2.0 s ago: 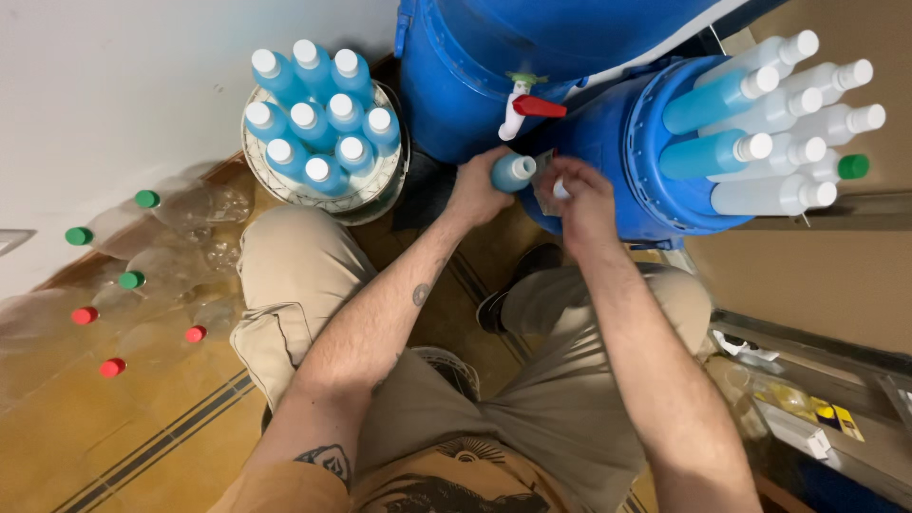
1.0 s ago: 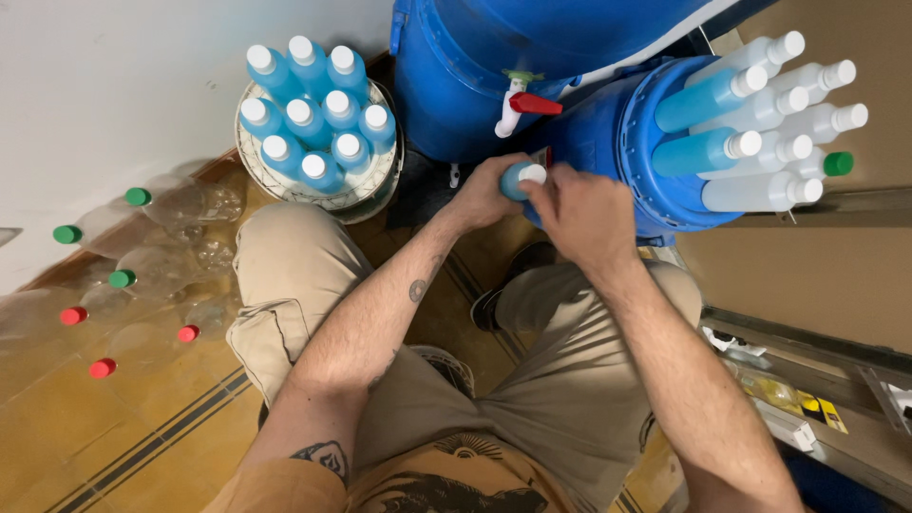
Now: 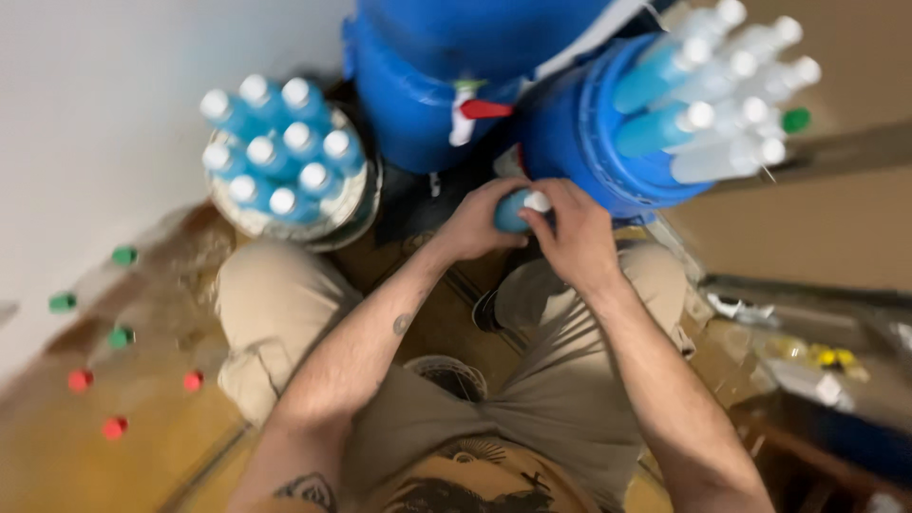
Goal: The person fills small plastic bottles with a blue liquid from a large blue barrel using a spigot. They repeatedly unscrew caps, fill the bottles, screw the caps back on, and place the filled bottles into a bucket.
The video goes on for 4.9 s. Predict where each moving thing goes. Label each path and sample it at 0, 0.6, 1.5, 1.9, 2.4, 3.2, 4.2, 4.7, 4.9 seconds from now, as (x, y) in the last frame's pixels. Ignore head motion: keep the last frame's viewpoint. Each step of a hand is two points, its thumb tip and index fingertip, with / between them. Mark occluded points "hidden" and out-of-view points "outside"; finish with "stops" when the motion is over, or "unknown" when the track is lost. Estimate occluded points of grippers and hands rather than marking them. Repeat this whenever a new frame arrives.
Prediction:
small plastic bottle: (516, 211) (682, 163) (675, 163) stops
white bottle cap: (537, 202) (731, 156) (722, 151) stops
small plastic bottle: hidden hidden (667, 244) (490, 206) (482, 186) (484, 182) (453, 154) (451, 151) (447, 150)
white bottle cap: (772, 155) (772, 155) (705, 218) (503, 195) (490, 178) (493, 173) hidden hidden hidden
left hand: (528, 242)/(534, 185) (484, 238)/(495, 212) (512, 249)/(521, 207) (513, 230)/(507, 194) (507, 205)/(504, 168) (503, 203)/(501, 168) (472, 175)/(462, 139) (466, 171)/(460, 137) (474, 165)/(462, 140)
right hand: (521, 209)/(530, 187) (691, 154)/(711, 138) (675, 218)/(698, 224) (483, 199)/(500, 189) (479, 188)/(472, 163) (477, 178)/(480, 161) (483, 120)/(486, 107) (471, 128)/(498, 130) (462, 117)/(477, 144)

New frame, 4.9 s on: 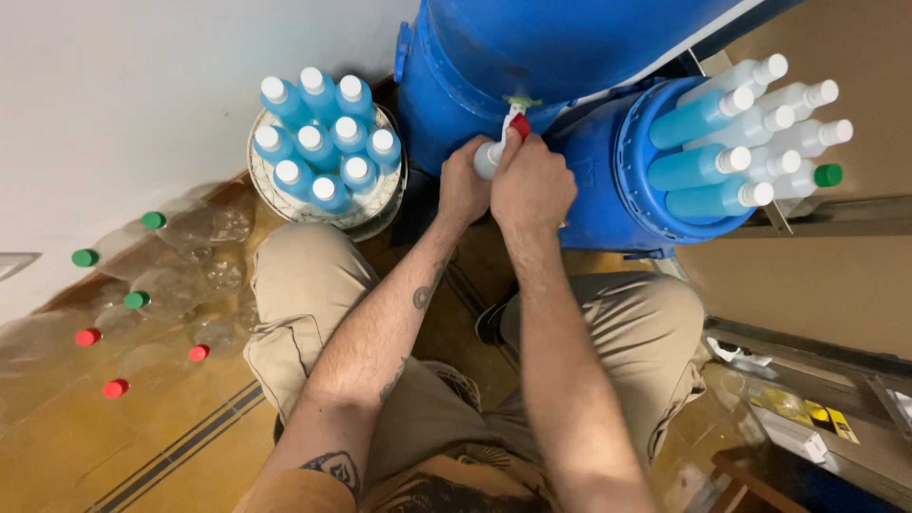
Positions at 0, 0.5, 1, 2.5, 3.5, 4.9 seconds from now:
right hand: (512, 130)/(520, 157) (580, 312)/(584, 311) (658, 385)/(691, 371) (663, 383)/(693, 371) stops

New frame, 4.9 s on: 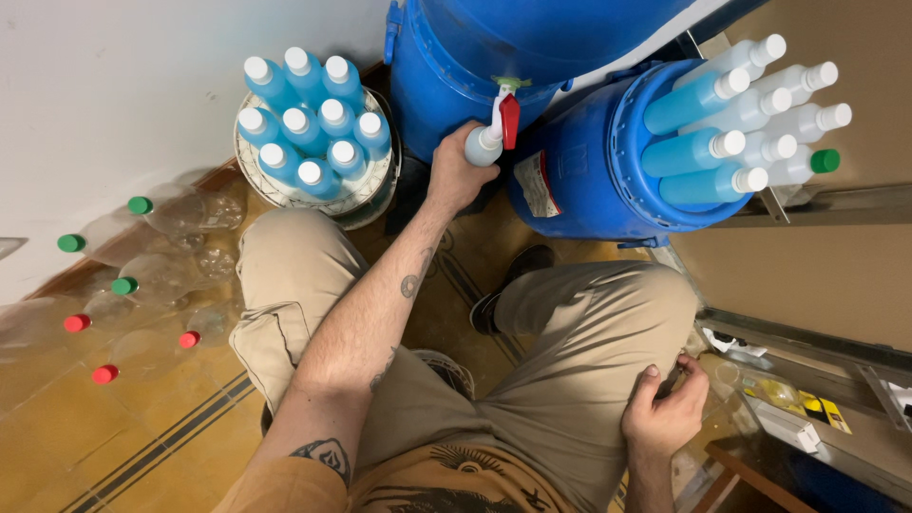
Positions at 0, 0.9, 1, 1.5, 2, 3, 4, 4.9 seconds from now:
small plastic bottle: (483, 145) (483, 145) (483, 146) (484, 146) (484, 145) (489, 159) (509, 183) (518, 188)
white bottle cap: hidden hidden hidden hidden hidden (511, 238) (522, 181) (534, 185)
left hand: (499, 172)/(495, 138) (496, 172)/(493, 139) (497, 172)/(494, 137) (496, 170)/(498, 134) (496, 170)/(496, 139) (497, 184)/(497, 142) (522, 204)/(532, 162) (527, 209)/(539, 177)
right hand: (657, 369)/(682, 359) (713, 280)/(713, 296) (677, 234)/(682, 245) (505, 145)/(525, 126) (517, 144)/(536, 124) (527, 224)/(515, 218) (521, 186)/(508, 161) (530, 194)/(567, 211)

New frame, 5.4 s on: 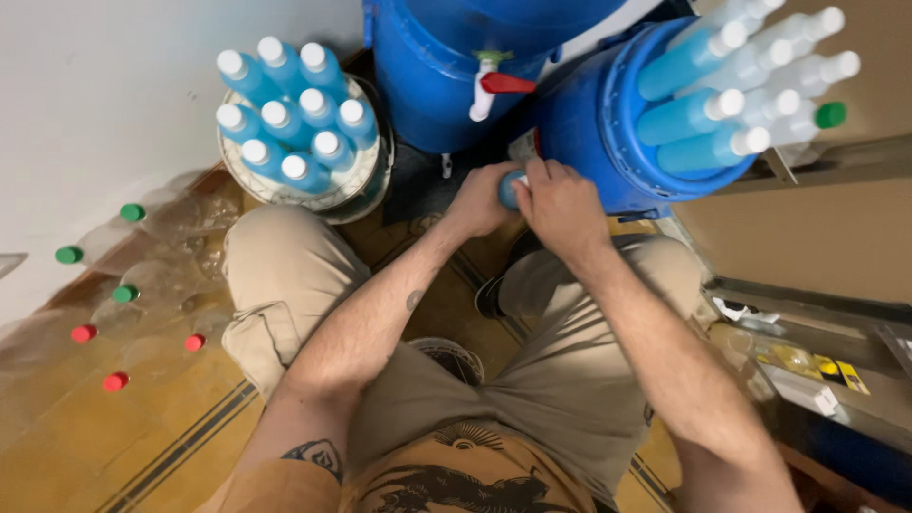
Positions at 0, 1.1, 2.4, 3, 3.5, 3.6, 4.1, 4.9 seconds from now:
small plastic bottle: (510, 188) (746, 161) (739, 165) stops
white bottle cap: (523, 181) (746, 147) (786, 152) stops
small plastic bottle: (792, 127) (792, 127) (518, 209) (476, 166) (474, 165) (476, 164) (476, 165) (464, 138)
green bottle cap: (831, 114) (831, 114) (545, 203) (488, 158) (484, 155) (482, 152) (483, 152) hidden
left hand: (524, 216)/(535, 180) (476, 266)/(482, 240) (529, 251)/(528, 185) (503, 190)/(498, 149) (509, 183)/(500, 147) (500, 179)/(498, 140) (506, 185)/(497, 149) (485, 164)/(471, 126)
right hand: (511, 185)/(534, 177) (704, 160)/(767, 137) (504, 212)/(531, 197) (488, 174)/(462, 110) (476, 161)/(466, 145) (481, 169)/(462, 131) (479, 164)/(468, 136) (502, 104)/(521, 84)

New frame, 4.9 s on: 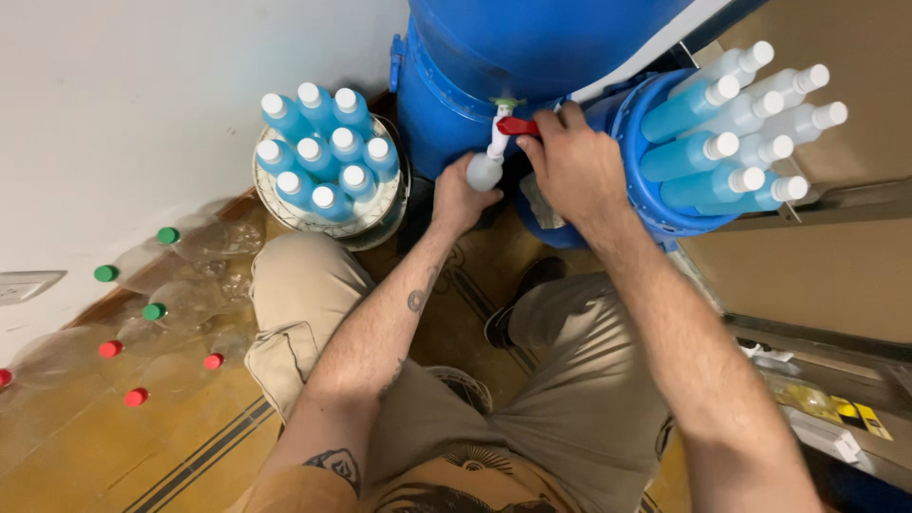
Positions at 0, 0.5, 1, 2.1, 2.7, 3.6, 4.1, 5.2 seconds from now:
red spigot handle: (520, 127) (516, 133) (501, 136) stops
right hand: (522, 141)/(539, 123) (505, 140)/(546, 149) (482, 133)/(502, 167) (686, 337)/(679, 367) stops

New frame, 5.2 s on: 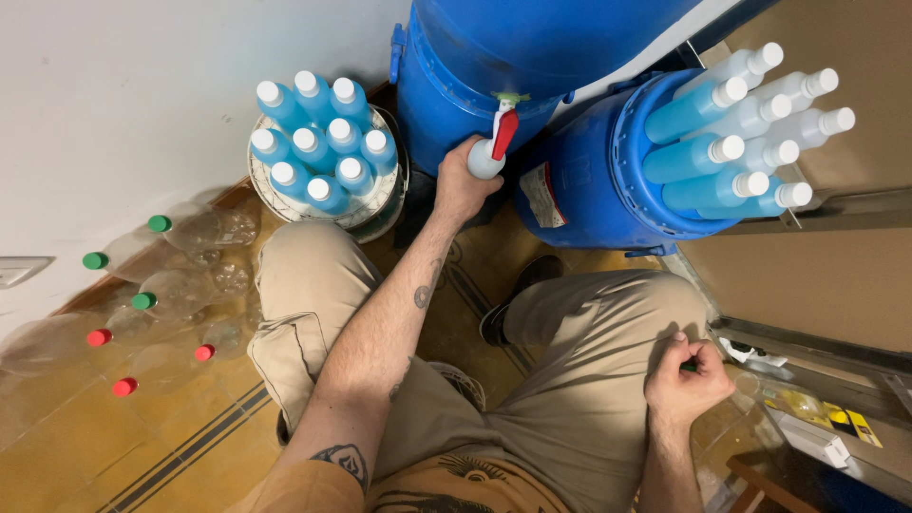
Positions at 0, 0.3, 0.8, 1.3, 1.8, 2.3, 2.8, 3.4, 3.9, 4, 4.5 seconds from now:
small plastic bottle: (484, 158) (484, 159) (486, 158) (486, 158) (487, 157) (490, 158) (485, 157) (487, 174) (507, 198) (511, 195) (517, 190)
green bottle cap: (690, 366) (688, 361) (595, 246) hidden hidden hidden hidden (531, 233) (530, 216) (530, 212) (528, 186)
red spigot handle: (504, 134) (504, 134) (504, 134) (512, 129) (511, 130) (520, 129) (520, 120) stops
left hand: (504, 182)/(497, 154) (504, 183)/(497, 153) (505, 181)/(500, 143) (503, 180)/(502, 147) (501, 182)/(500, 150) (503, 181)/(502, 146) (501, 181)/(495, 150) (499, 199)/(499, 163) (538, 210)/(536, 186) (538, 216)/(539, 181) (539, 214)/(543, 164)
right hand: (687, 337)/(679, 366) (683, 333)/(674, 360) (560, 222)/(561, 227) (492, 136)/(520, 156) (491, 144)/(525, 154) (513, 152)/(535, 143) (532, 135)/(552, 122) (544, 220)/(538, 214) (525, 199)/(507, 164) (535, 197)/(515, 165) (533, 189)/(516, 170)

